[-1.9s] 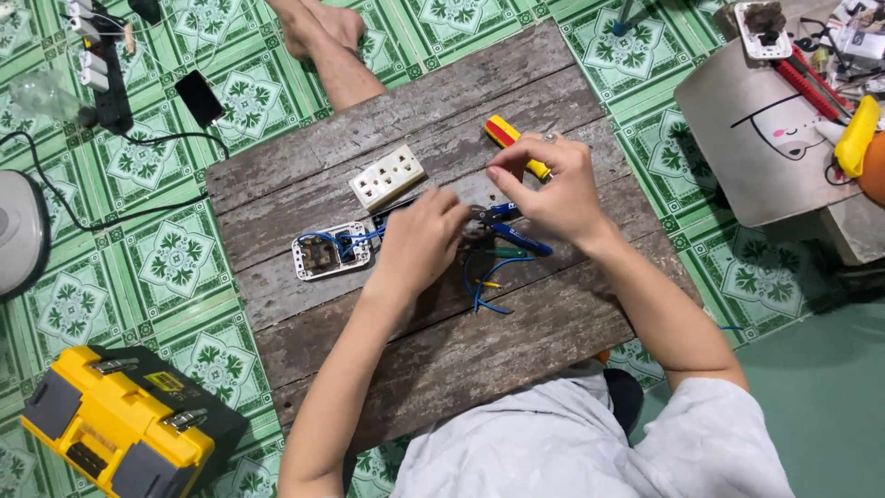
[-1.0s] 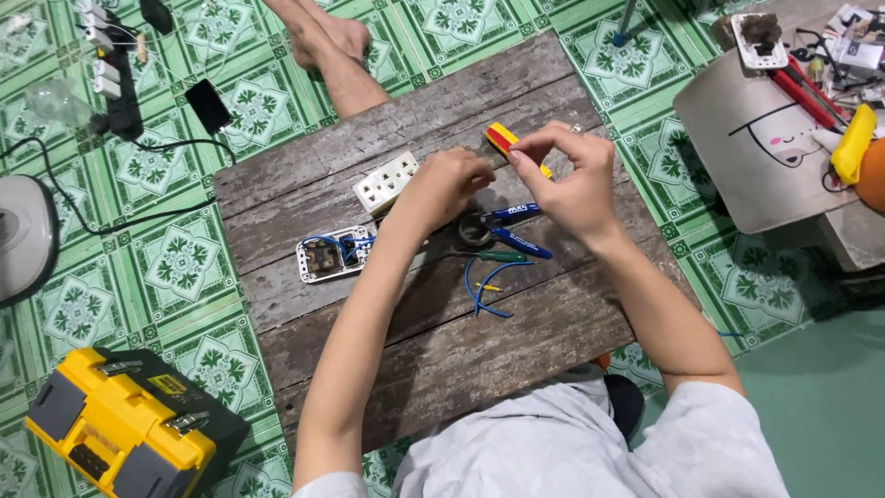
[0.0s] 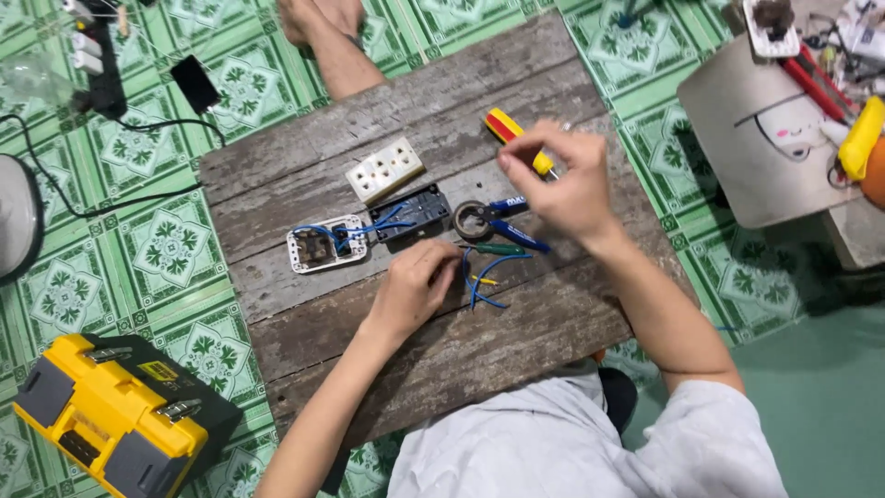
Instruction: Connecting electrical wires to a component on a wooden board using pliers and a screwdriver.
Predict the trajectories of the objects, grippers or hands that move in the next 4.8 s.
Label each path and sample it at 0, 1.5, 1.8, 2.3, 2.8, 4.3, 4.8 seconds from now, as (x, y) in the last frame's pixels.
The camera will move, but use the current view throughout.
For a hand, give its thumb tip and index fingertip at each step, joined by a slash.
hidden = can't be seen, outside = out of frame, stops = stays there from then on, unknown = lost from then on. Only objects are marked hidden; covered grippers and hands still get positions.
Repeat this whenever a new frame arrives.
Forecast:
small metal screw: (498, 156) (429, 262) (425, 258) (425, 255) (427, 253) (429, 262) (429, 248)
left hand: (453, 260)/(457, 256) (438, 268)/(425, 254) (434, 265)/(423, 254) (431, 261)/(423, 255) (431, 261)/(423, 253) (439, 267)/(425, 265) (429, 252)/(423, 241)
right hand: (498, 158)/(497, 155) (435, 261)/(430, 266) (435, 259)/(428, 265) (433, 255)/(431, 256) (435, 256)/(432, 251) (433, 256)/(431, 261) (435, 247)/(430, 249)

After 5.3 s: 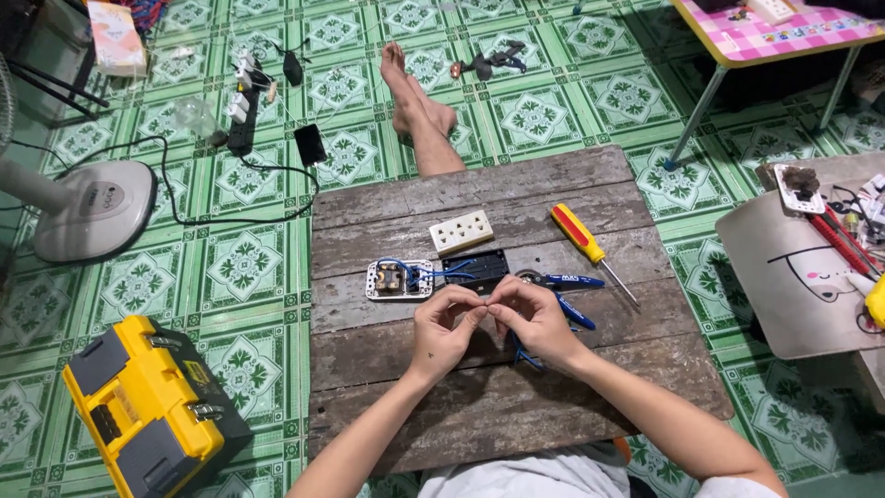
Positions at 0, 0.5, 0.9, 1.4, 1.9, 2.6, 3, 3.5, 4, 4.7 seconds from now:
small metal screw: (485, 304) (487, 300) (487, 313) (488, 301) (576, 259) (780, 297) (782, 297) (688, 270) (485, 281) (485, 292)
left hand: (489, 306)/(484, 302) (487, 304)/(483, 296) (493, 313)/(485, 310) (480, 297)/(471, 293) (481, 308)/(480, 311) (596, 369)/(597, 364) (702, 370)/(698, 360) (544, 325)/(561, 310) (462, 282)/(459, 280) (480, 297)/(481, 291)
right hand: (493, 304)/(487, 306) (491, 302)/(486, 302) (493, 311)/(486, 312) (496, 303)/(492, 301) (578, 259)/(578, 252) (789, 304)/(789, 298) (786, 304)/(788, 299) (695, 282)/(695, 274) (498, 285)/(494, 282) (490, 294)/(487, 289)

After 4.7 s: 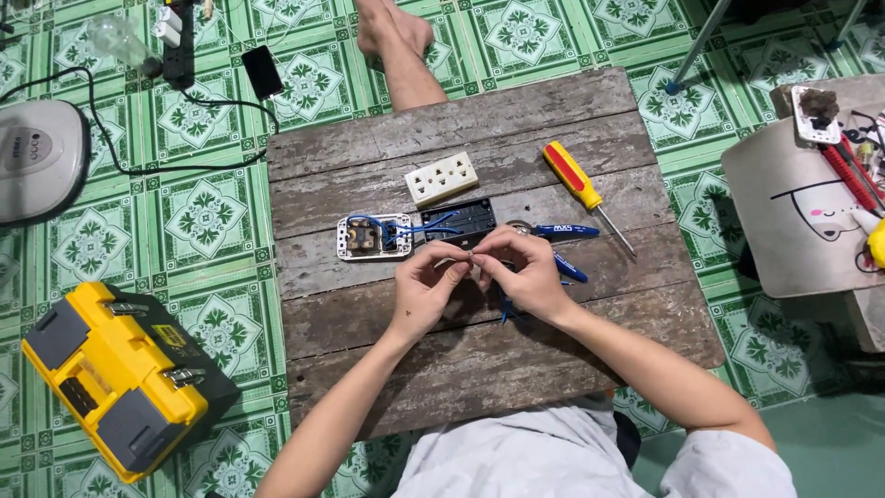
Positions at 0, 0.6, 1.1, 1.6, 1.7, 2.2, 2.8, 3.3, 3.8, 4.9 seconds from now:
left hand: (466, 259)/(467, 253) (474, 265)/(470, 253) (472, 273)/(463, 260) (473, 275)/(466, 261) (472, 274)/(465, 262) (475, 283)/(466, 272) (469, 277)/(460, 263) (471, 266)/(462, 256) (472, 258)/(466, 253) (472, 253)/(475, 243)
right hand: (476, 257)/(473, 251) (477, 260)/(473, 255) (474, 264)/(467, 264) (477, 265)/(472, 260) (477, 265)/(472, 260) (473, 275)/(469, 275) (478, 278)/(468, 274) (482, 265)/(471, 260) (477, 258)/(469, 254) (481, 248)/(478, 247)

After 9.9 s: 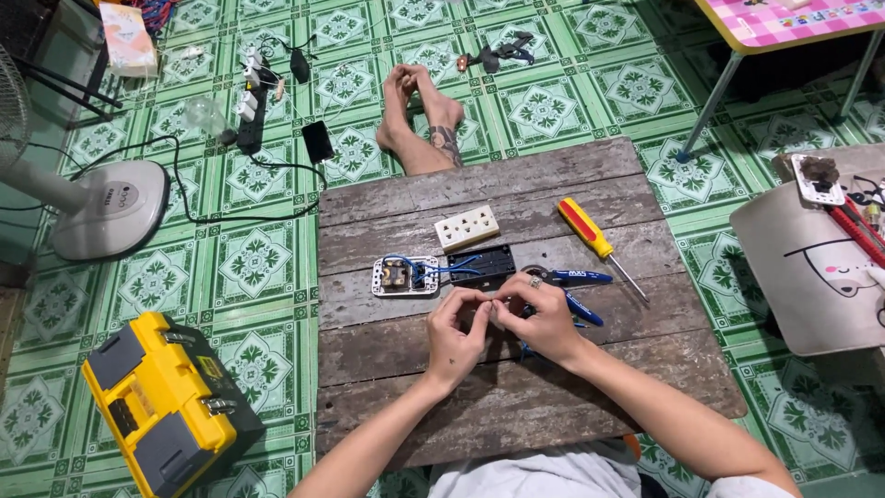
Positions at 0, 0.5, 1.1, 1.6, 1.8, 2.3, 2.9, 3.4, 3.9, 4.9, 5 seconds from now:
small metal screw: (492, 300) (491, 298) (493, 301) (490, 299) (491, 299) (491, 299) (491, 299) (494, 302) (498, 307) (505, 293) (511, 288)
left hand: (489, 303)/(491, 302) (486, 299)/(491, 295) (488, 302)/(491, 303) (485, 300)/(491, 294) (485, 299)/(490, 295) (487, 302)/(488, 299) (489, 303)/(485, 303) (493, 303)/(484, 306) (496, 306)/(486, 306) (482, 303)/(479, 287) (479, 300)/(478, 301)
right hand: (494, 299)/(495, 301) (496, 296)/(495, 299) (493, 300)/(495, 305) (495, 297)/(494, 300) (495, 299)/(495, 300) (495, 296)/(496, 298) (495, 298)/(494, 300) (500, 300)/(490, 302) (500, 303)/(490, 293) (508, 296)/(506, 293) (520, 290)/(513, 288)

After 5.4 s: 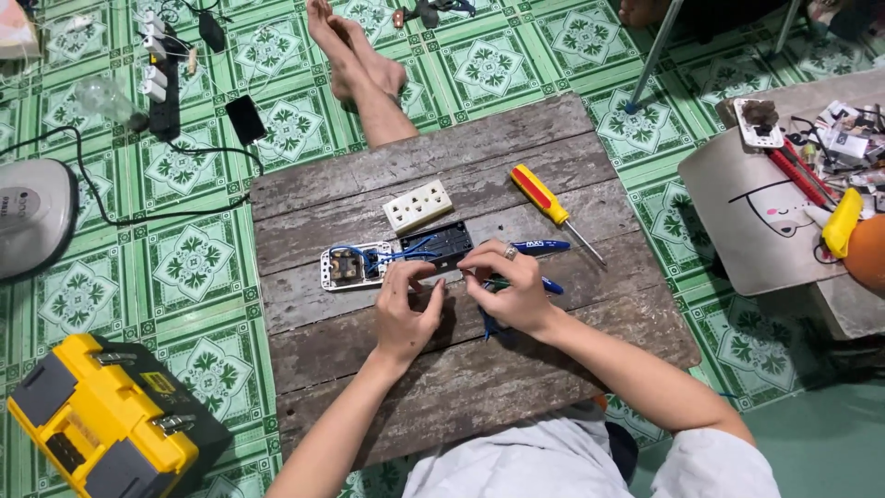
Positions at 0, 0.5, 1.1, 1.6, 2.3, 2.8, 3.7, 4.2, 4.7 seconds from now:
small metal screw: (459, 270) (457, 273) (482, 255) (509, 238) (483, 243) (482, 245) (476, 253) (474, 256) (472, 259)
left hand: (443, 276)/(434, 271) (449, 279)/(443, 285) (440, 277)/(437, 275) (426, 271)/(423, 227) (434, 254)/(431, 240) (435, 255)/(431, 238) (429, 251)/(429, 250) stops
right hand: (467, 271)/(461, 270) (463, 274)/(458, 272) (490, 254)/(484, 254) (521, 237)/(509, 237) (497, 240)/(484, 240) (488, 248)/(483, 242) (484, 255)/(478, 254) stops

